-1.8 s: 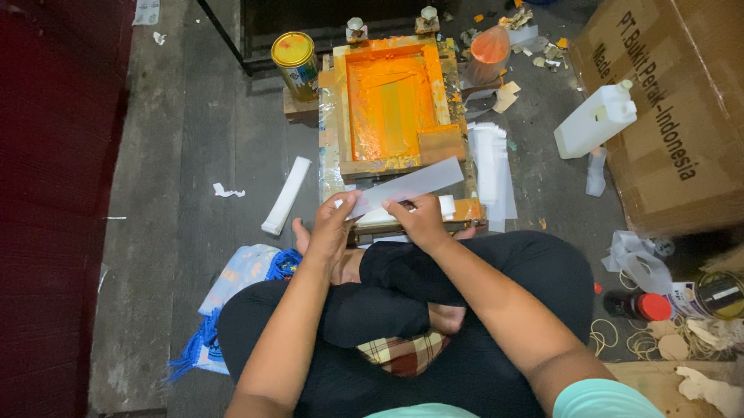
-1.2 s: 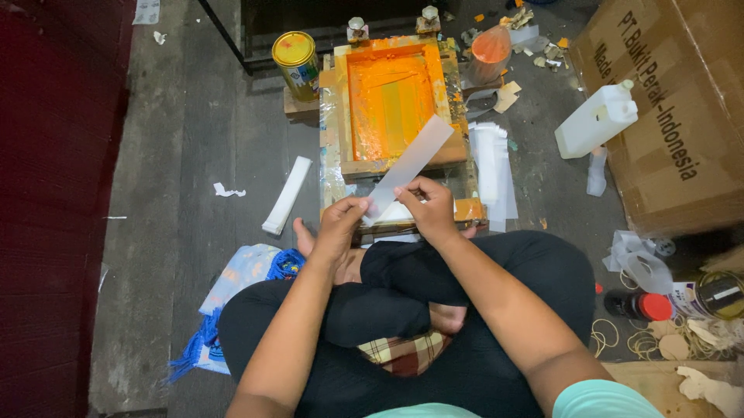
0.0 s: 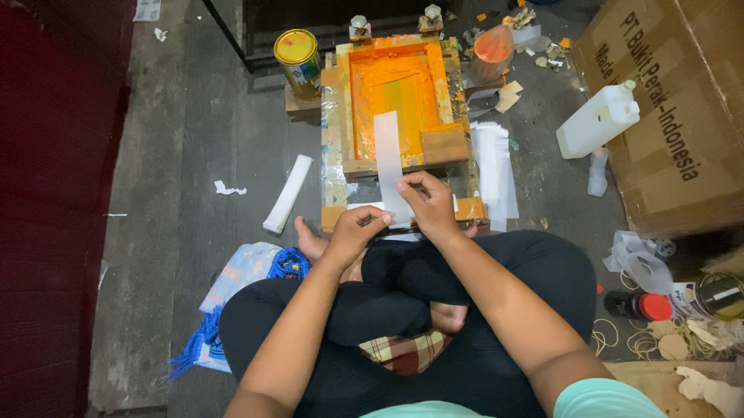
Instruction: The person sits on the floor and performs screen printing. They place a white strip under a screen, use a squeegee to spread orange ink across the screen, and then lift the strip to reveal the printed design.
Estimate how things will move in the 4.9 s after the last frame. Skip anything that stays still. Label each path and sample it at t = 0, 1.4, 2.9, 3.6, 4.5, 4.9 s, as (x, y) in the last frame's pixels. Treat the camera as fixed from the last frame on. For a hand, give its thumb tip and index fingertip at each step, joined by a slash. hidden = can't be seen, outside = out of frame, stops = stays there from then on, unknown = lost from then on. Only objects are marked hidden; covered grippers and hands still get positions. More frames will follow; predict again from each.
translucent white strip: (389, 166) (385, 170) (389, 192) (380, 152) (384, 147) (384, 146)
wooden screen frame with orange ink: (396, 104) (396, 104) (388, 76) (391, 62) stops
wooden squeegee: (444, 143) (444, 143) (443, 87) (449, 66) stops
left hand: (391, 216)/(390, 213) (384, 215)/(381, 203) (387, 220)/(385, 201) (388, 188)/(383, 174) (413, 198)/(394, 176) (412, 197)/(394, 175)
right hand: (399, 184)/(400, 181) (397, 187)/(395, 176) (416, 126)/(423, 101) (414, 105)/(421, 76) stops

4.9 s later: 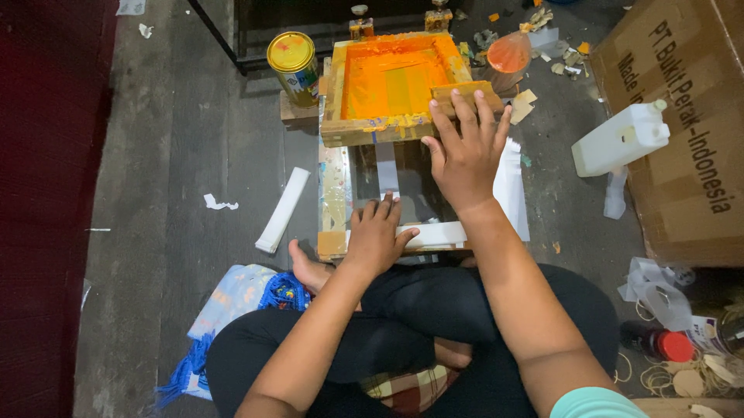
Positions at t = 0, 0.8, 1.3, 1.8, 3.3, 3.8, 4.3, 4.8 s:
wooden screen frame with orange ink: (398, 87) (398, 87) (397, 88) (397, 88) (398, 119) stops
wooden squeegee: (465, 95) (465, 96) (464, 97) (463, 97) (443, 163) (441, 163) stops
left hand: (418, 229)/(397, 201) (417, 230)/(397, 204) (416, 230)/(397, 203) (417, 230)/(398, 202) (372, 198)/(343, 178) (375, 206)/(348, 181) (378, 215)/(351, 187) (381, 228)/(352, 198)
right hand: (422, 136)/(431, 104) (423, 136)/(430, 105) (422, 136)/(430, 105) (423, 137)/(430, 106) (424, 196)/(424, 153) (423, 197)/(420, 148) stops

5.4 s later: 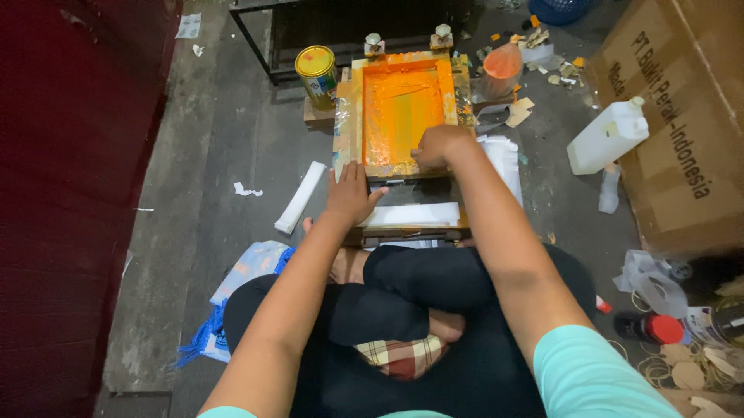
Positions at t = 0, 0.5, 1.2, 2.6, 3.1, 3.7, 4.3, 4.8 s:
wooden squeegee: (432, 156) (407, 118) (405, 149) (406, 126) (403, 151) (404, 123) (403, 126) (401, 151)
left hand: (388, 187)/(361, 167) (389, 151)/(361, 133) (387, 175)/(362, 154) (388, 159)/(359, 135) (388, 192)/(359, 162) (385, 165)/(359, 144) (386, 168)/(357, 139) (390, 202)/(361, 163)
right hand: (424, 160)/(421, 154) (411, 129)/(398, 111) (411, 154)/(396, 143) (411, 134)/(399, 119) (413, 156)/(398, 155) (416, 126)/(409, 130) (408, 135)/(399, 122) (413, 154)/(399, 151)

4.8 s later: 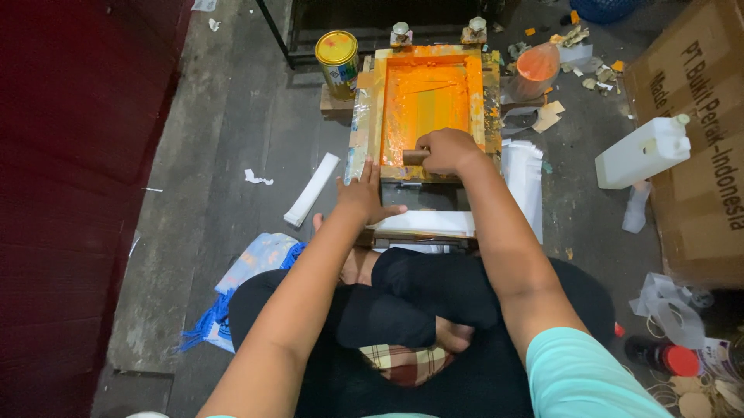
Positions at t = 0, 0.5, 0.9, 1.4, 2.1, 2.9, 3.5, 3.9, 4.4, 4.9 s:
wooden squeegee: (422, 158) (426, 135) (423, 123) (422, 147) (424, 127) (424, 137) (422, 147) (423, 122) (423, 130) (421, 149)
left hand: (406, 211)/(377, 166) (408, 187)/(376, 156) (405, 163)/(376, 134) (405, 195)/(375, 162) (404, 183)/(376, 155) (406, 174)/(378, 142) (408, 195)/(377, 161) (408, 179)/(377, 149) (406, 165)/(379, 137) (414, 193)/(380, 158)
right hand: (435, 163)/(419, 158) (437, 137)/(430, 145) (430, 133)/(419, 118) (436, 148)/(417, 141) (430, 131)/(431, 137) (430, 144)/(420, 130) (429, 150)/(425, 158) (430, 128)/(423, 127) (426, 141)/(419, 124) (430, 151)/(417, 140)

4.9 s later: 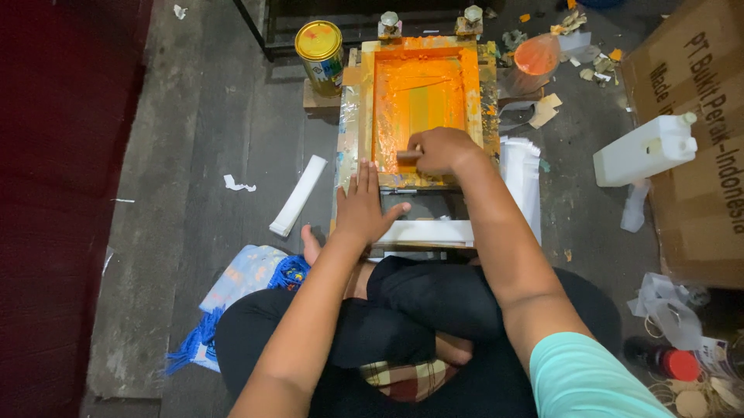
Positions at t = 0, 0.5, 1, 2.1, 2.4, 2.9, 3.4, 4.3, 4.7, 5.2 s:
wooden squeegee: (416, 157) (419, 147) (417, 128) (413, 165) (413, 179) (470, 166) (459, 174) (475, 146) (482, 131) (484, 130)
left hand: (411, 206)/(372, 166) (405, 202)/(372, 168) (401, 173)/(371, 143) (383, 216)/(364, 183) (378, 214)/(364, 184) (374, 210)/(363, 185) (373, 203)/(364, 185) (369, 206)/(344, 170) (408, 223)/(405, 198) (403, 199)/(401, 185)
right hand: (426, 160)/(411, 146) (432, 149)/(418, 155) (424, 137)/(412, 120) (414, 173)/(416, 169) (422, 184)/(410, 168) (475, 180)/(465, 150) (445, 196)/(447, 155) (448, 173)/(439, 158) (448, 159)/(453, 132) (447, 160)/(451, 132)

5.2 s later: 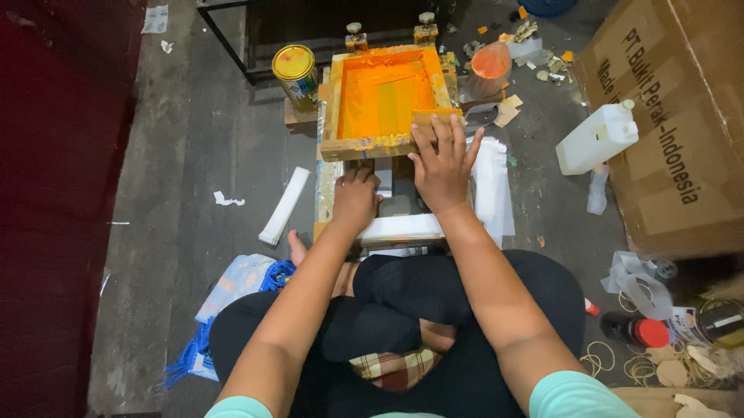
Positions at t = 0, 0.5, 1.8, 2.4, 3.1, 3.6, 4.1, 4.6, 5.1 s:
translucent white strip: (384, 176) (383, 177) (383, 187) (389, 191) (347, 187) (332, 183) (326, 183) (301, 212) (321, 204)
wooden screen frame with orange ink: (386, 101) (388, 101) (378, 114) stops
wooden squeegee: (437, 122) (440, 124) (424, 161) stops
left hand: (380, 196)/(377, 184) (369, 200)/(371, 195) (331, 194)/(338, 175) (336, 202)/(338, 185) (299, 190)/(299, 177) (284, 187)/(283, 177) (275, 184)/(295, 166) (343, 200)/(355, 179) (327, 193)/(347, 178)
right hand: (413, 154)/(412, 128) (413, 156)/(414, 130) (359, 190)/(354, 164) (364, 192)/(357, 181) (371, 185)/(367, 173) (383, 177)/(377, 164) (384, 179)/(376, 168) (351, 210)/(345, 195) (371, 193)/(365, 182)

